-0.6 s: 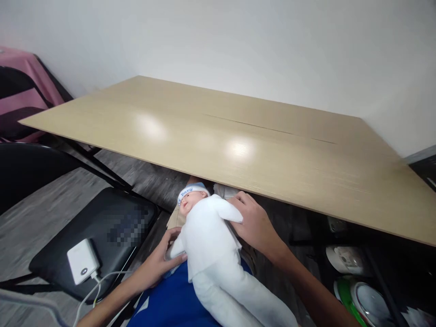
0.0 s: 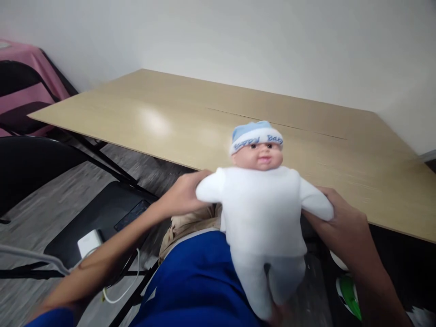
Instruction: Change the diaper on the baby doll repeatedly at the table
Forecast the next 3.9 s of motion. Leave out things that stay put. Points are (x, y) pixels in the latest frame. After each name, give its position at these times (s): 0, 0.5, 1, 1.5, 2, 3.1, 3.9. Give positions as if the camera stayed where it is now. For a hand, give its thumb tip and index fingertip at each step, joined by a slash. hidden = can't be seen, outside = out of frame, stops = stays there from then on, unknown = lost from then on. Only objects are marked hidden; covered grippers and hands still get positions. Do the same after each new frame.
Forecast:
baby doll in white outfit: (263, 223) (252, 162) (247, 137) (254, 116) (256, 114) (252, 107) (252, 107)
white diaper: (229, 189) (229, 189) (229, 189) (229, 189) (229, 189) (229, 189) (230, 201)
left hand: (217, 200)/(218, 182) (221, 148)/(222, 140) (223, 128)/(221, 123) (234, 110)/(229, 103) (223, 110)/(223, 102) (157, 201)/(149, 193) (150, 209)/(140, 198)
right hand: (302, 203)/(305, 195) (283, 162)/(287, 162) (273, 138)/(274, 137) (273, 118)/(279, 117) unknown

